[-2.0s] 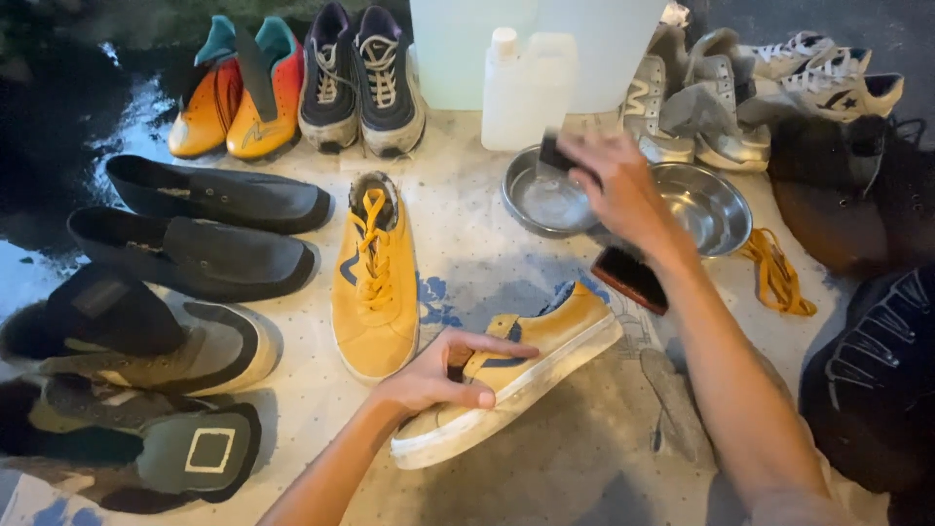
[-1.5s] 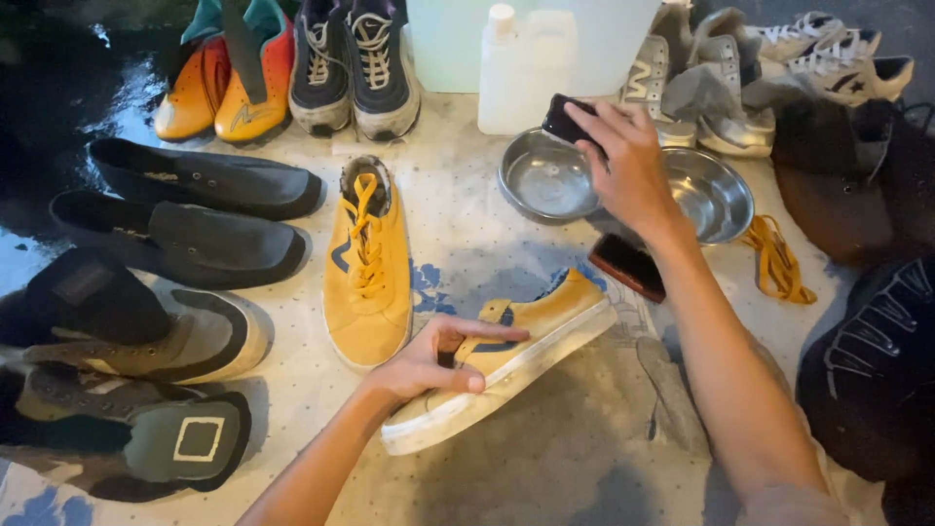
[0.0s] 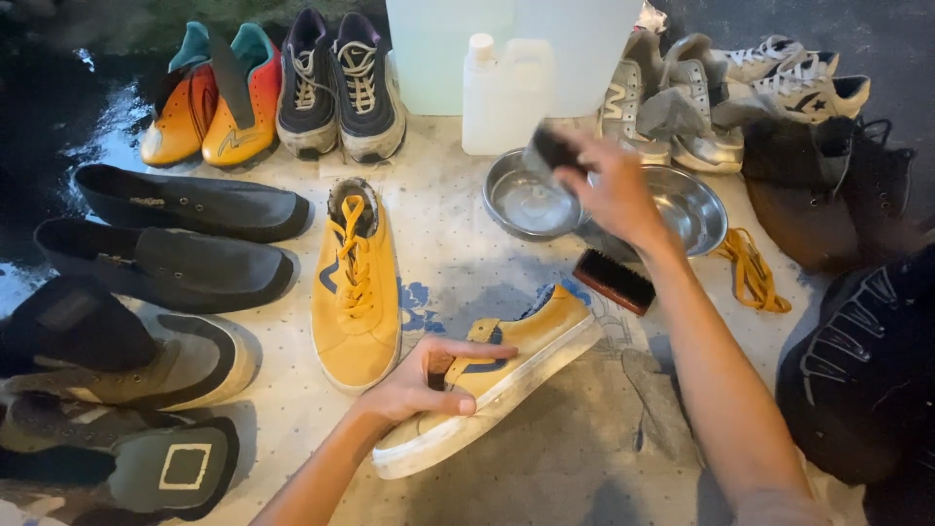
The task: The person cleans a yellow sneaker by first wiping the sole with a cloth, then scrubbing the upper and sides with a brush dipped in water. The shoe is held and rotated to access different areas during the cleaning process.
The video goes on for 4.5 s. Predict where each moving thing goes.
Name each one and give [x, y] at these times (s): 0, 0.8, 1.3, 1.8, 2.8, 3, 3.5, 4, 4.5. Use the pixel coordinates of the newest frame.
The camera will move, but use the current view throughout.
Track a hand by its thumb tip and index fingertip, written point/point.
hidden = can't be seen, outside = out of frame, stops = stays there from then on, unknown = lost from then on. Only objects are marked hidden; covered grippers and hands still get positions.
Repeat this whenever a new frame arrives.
black brush with pale bristles: [557, 152] [616, 136] [671, 203] [665, 205] [679, 172] stops
right hand: [553, 176]/[552, 132] [617, 157]/[612, 113] [666, 219]/[664, 180] [659, 227]/[654, 190] [672, 200]/[681, 154] [669, 198]/[678, 156] [664, 195]/[683, 148] [670, 195]/[681, 148] [672, 200]/[682, 148]

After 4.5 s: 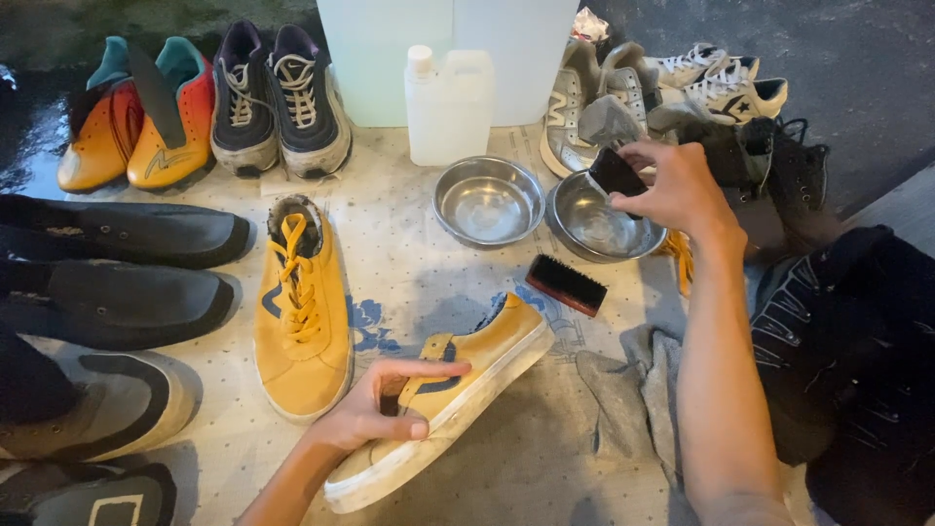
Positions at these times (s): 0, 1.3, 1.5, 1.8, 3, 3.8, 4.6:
yellow sneaker without laces: [443, 397] [442, 397] [442, 396] [442, 395] [434, 415] stops
black brush with pale bristles: [618, 178] [628, 171] [628, 172] [625, 179] [622, 190] [611, 200] [611, 206]
left hand: [429, 422]/[468, 369] [428, 422]/[466, 371] [428, 420]/[466, 367] [428, 421]/[466, 366] [442, 400]/[475, 365] [436, 391]/[468, 348] [439, 393]/[470, 352]
right hand: [613, 204]/[620, 154] [623, 196]/[617, 142] [625, 198]/[619, 145] [616, 204]/[612, 151] [621, 214]/[607, 164] [613, 225]/[589, 181] [609, 223]/[596, 182]

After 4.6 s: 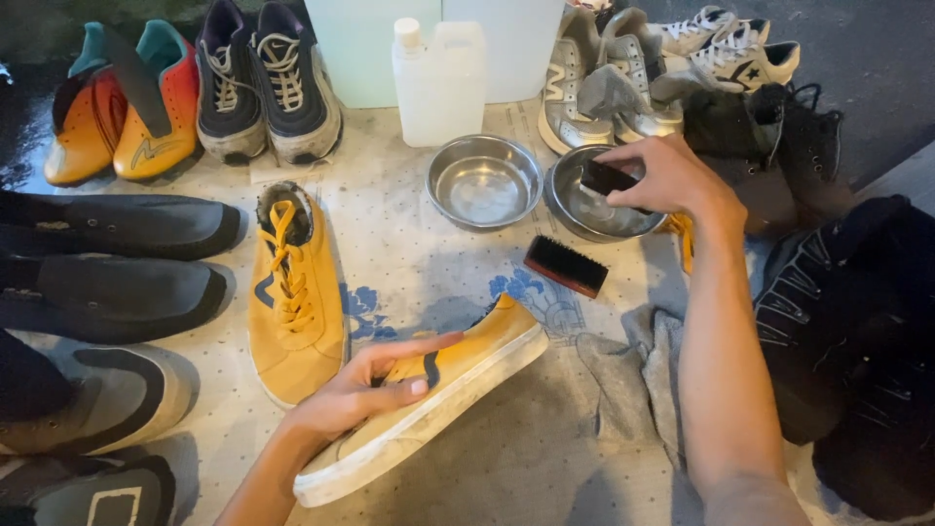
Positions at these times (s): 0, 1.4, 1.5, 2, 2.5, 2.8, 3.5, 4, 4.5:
black brush with pale bristles: [611, 183] [609, 185] [609, 183] [610, 184] [611, 184] [628, 120] [624, 156] [618, 164] [616, 168]
right hand: [609, 201]/[595, 158] [609, 202]/[595, 162] [611, 203]/[597, 161] [612, 201]/[595, 162] [611, 201]/[597, 151] [624, 145]/[631, 73] [624, 178]/[609, 125] [622, 191]/[604, 135] [621, 195]/[601, 139]

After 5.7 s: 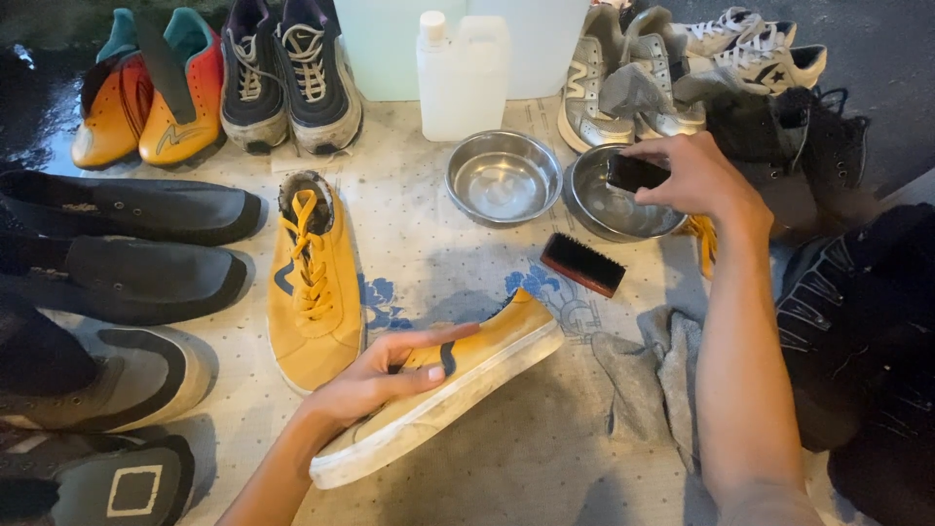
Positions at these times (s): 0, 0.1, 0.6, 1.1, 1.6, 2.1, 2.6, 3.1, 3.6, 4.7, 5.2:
black brush with pale bristles: [637, 175] [637, 175] [638, 177] [637, 176] [634, 178] [634, 179] [628, 174] [684, 109] [660, 132] [632, 170] [663, 148]
right hand: [638, 200]/[621, 149] [640, 199]/[621, 150] [638, 201]/[620, 153] [638, 201]/[619, 152] [636, 204]/[615, 155] [634, 202]/[616, 158] [630, 198]/[616, 148] [674, 121]/[676, 71] [649, 151]/[651, 103] [641, 193]/[619, 158] [664, 161]/[650, 122]

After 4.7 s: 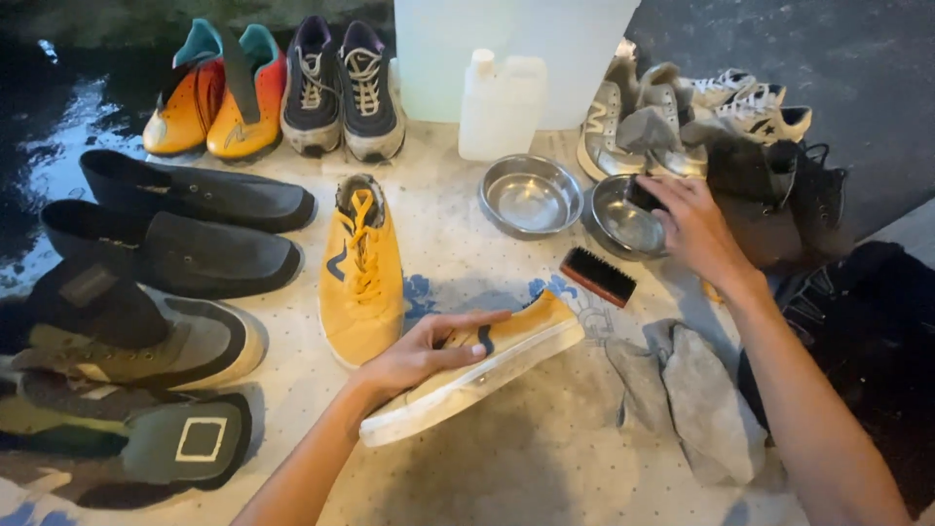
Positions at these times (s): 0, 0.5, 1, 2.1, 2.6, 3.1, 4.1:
black brush with pale bristles: [647, 196] [675, 179] [655, 206] [651, 184] [675, 178] [644, 196] [696, 152]
right hand: [654, 216]/[637, 185] [675, 190]/[665, 156] [657, 219]/[639, 200] [656, 204]/[644, 164] [680, 202]/[674, 164] [653, 212]/[636, 182] [693, 176]/[693, 135]

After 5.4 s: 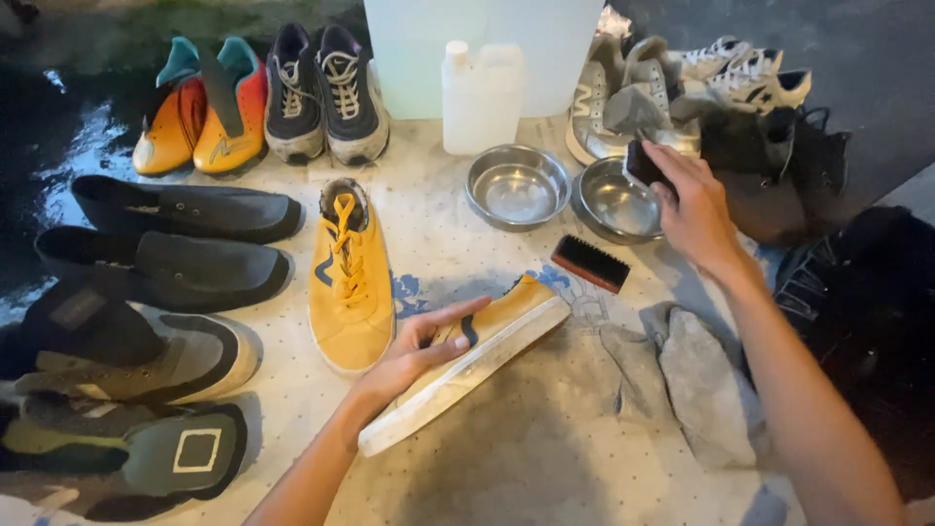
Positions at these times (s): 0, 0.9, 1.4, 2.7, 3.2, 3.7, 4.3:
black brush with pale bristles: [647, 165] [527, 315] [518, 322] [506, 338] [526, 311] [508, 338] [526, 319]
left hand: [468, 342]/[486, 298] [466, 333]/[478, 285] [467, 333]/[481, 292] [462, 325]/[484, 293] stops
right hand: [654, 187]/[641, 146] [541, 330]/[506, 305] [526, 365]/[505, 321] [500, 381]/[499, 327] [518, 347]/[513, 298] [499, 380]/[496, 326] [514, 356]/[514, 305]

